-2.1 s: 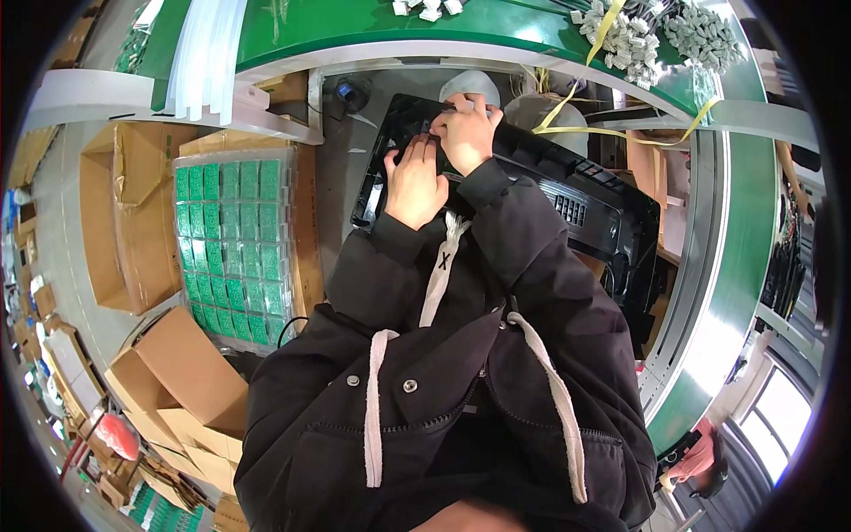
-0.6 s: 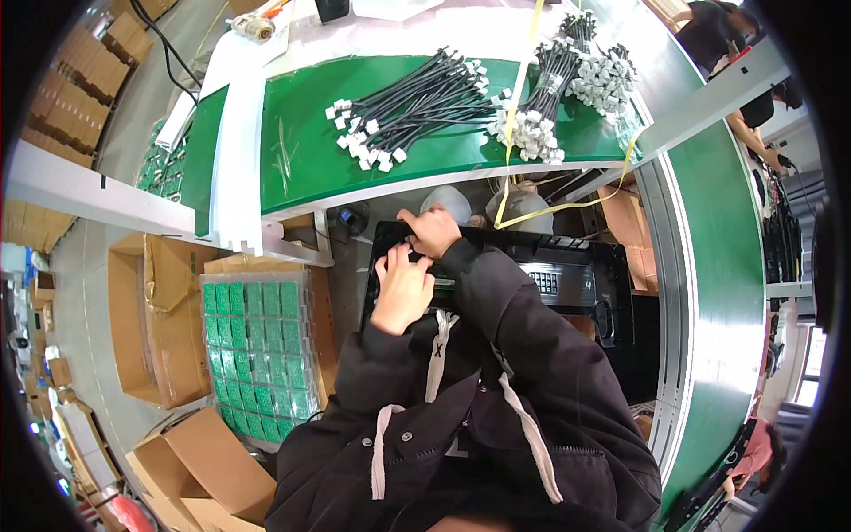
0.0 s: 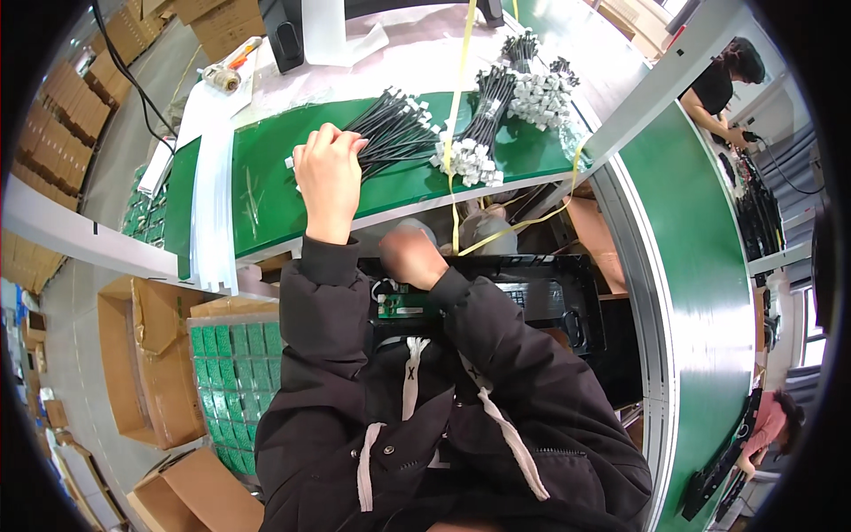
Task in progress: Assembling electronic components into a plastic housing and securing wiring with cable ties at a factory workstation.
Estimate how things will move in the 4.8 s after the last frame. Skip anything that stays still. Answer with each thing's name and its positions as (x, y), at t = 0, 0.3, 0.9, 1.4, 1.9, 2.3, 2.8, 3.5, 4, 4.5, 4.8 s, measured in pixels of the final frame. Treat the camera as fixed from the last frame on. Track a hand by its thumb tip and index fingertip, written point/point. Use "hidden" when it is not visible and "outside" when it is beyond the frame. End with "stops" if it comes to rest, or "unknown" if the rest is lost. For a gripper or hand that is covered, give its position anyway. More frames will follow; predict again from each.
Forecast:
black plastic housing with green circuit board: (485, 293) (485, 293) (485, 293) (485, 293) (485, 293) (459, 299) (460, 298) (459, 296) stops
black cable with white connectors: hidden (376, 92) (352, 307) (350, 308) (320, 333) (329, 323) (339, 318) (338, 313) (338, 304) (334, 306) (339, 295)
left hand: (363, 142)/(358, 141) (348, 115)/(348, 116) (319, 317)/(323, 314) (321, 314)/(319, 311) (359, 309)/(345, 300) (346, 299)/(335, 289) (352, 299)/(331, 286) (353, 298)/(342, 289) (347, 289)/(347, 295) (349, 296)/(343, 274) (355, 291)/(353, 265)
right hand: (389, 261)/(385, 249) (408, 260)/(406, 250) (397, 318)/(391, 302) (382, 316)/(379, 306) (377, 320)/(374, 311) (374, 320)/(373, 311) (376, 317)/(379, 309) (376, 315)/(383, 306) (377, 313)/(385, 304) (380, 314)/(387, 306) (385, 307)/(390, 301)

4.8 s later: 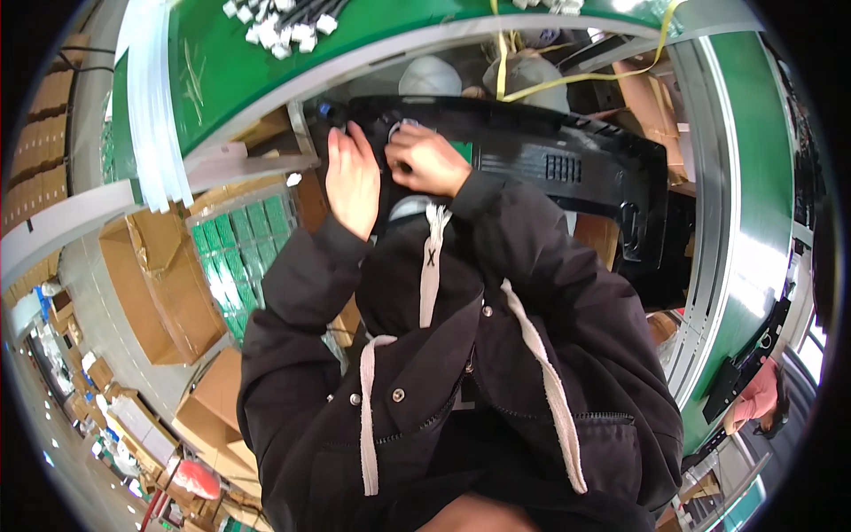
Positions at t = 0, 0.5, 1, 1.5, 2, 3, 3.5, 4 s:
black plastic housing with green circuit board: (495, 153) (501, 159) (465, 219) hidden (802, 224) hidden hidden hidden
black plastic housing with green circuit board: (745, 362) (745, 362) (745, 362) (745, 362) (745, 362) (751, 333) (774, 331) (721, 139)
black cable with white connectors: hidden hidden hidden hidden hidden outside hidden (88, 363)
left hand: (357, 155)/(351, 124) (334, 204)/(325, 188) (288, 314)/(257, 258) (73, 277)/(81, 52) outside outside unknown
right hand: (397, 172)/(404, 164) (596, 131)/(613, 114) (609, 193)/(627, 192) (772, 286)/(776, 288) (782, 237)/(781, 245) (734, 370)/(730, 377) (751, 362)/(746, 368) (792, 322)/(797, 316)

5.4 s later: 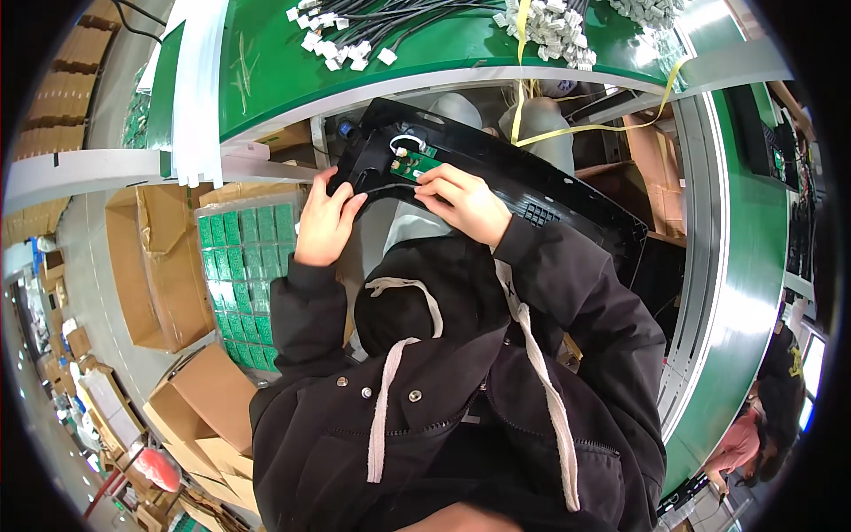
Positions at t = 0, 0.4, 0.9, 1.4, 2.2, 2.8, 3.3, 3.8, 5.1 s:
black cable with white connectors: (372, 190) (364, 197) (341, 175) (336, 180) (335, 184) (347, 179) (349, 180) (346, 186) (344, 194)
left hand: (362, 196)/(349, 193) (352, 206)/(346, 206) (357, 179)/(364, 178) (348, 187)/(353, 183) (351, 192)/(356, 188) (365, 184)/(361, 185) (365, 190)/(362, 188) (363, 199)/(361, 197) (364, 208)/(367, 194)
right hand: (423, 202)/(423, 192) (420, 207)/(419, 198) (393, 202)/(393, 194) (392, 200)/(393, 189) (394, 206)/(394, 197) (392, 207)/(394, 201) (390, 208)/(393, 201) (391, 207)/(391, 198) (394, 205)/(402, 195)

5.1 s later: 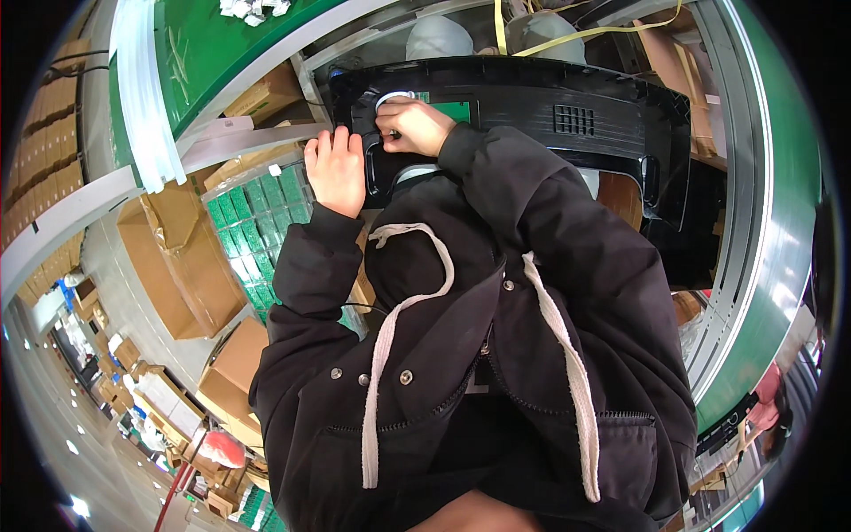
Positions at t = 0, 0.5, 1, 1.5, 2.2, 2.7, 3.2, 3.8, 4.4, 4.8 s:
left hand: (352, 156)/(353, 141) (356, 150)/(354, 127) (356, 146)/(354, 143) (352, 144)/(350, 142) (356, 141)/(353, 140) (358, 141)/(353, 140) (360, 140)/(356, 135) (364, 136)/(359, 129) (390, 126)/(388, 128) (390, 127)/(394, 121)
right hand: (386, 145)/(392, 133) (385, 145)/(393, 131) (388, 145)/(394, 132) (387, 142)/(387, 133) (387, 147)/(388, 133) (388, 141)/(393, 128) (392, 140)/(398, 128) (396, 133)/(400, 122) (472, 130)/(465, 122) (462, 174)/(462, 143)

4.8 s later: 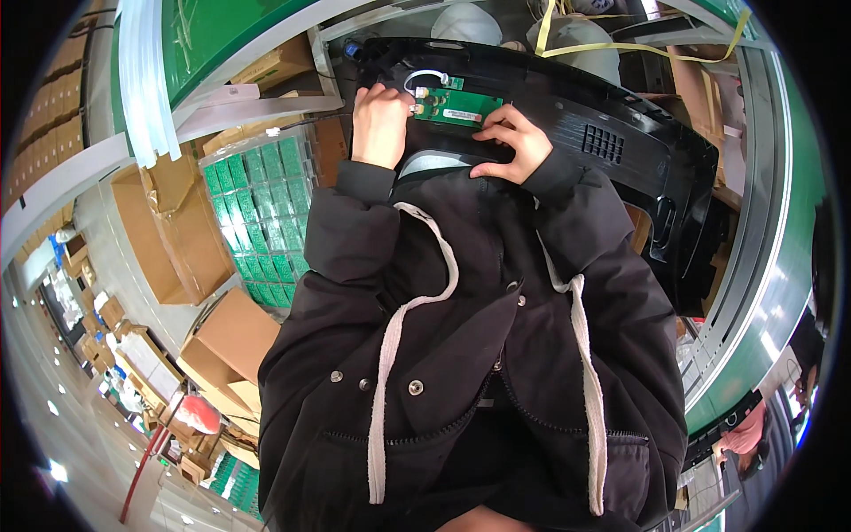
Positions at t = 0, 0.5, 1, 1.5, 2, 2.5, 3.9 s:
black cable with white connectors: (343, 114) (337, 132) (338, 125) (344, 117) (352, 123) (351, 142) (361, 123)
left hand: (404, 113)/(409, 107) (394, 113)/(400, 106) (394, 112)/(404, 103) (398, 109)/(409, 97) (394, 116)/(409, 95) (393, 147)/(400, 129) (370, 152)/(358, 141)

